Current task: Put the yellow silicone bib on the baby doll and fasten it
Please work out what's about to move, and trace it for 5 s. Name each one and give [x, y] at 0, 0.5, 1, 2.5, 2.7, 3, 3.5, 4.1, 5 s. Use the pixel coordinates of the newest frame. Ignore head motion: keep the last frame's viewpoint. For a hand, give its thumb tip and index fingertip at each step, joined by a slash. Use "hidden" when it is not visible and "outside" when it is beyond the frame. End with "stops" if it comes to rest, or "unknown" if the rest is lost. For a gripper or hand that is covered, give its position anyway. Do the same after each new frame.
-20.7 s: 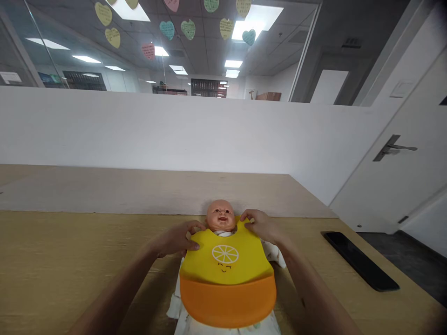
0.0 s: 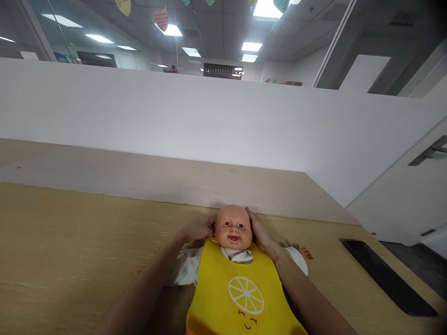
right hand: [245, 208]/[236, 210] [246, 209]/[236, 214] [254, 228]/[247, 232] unknown

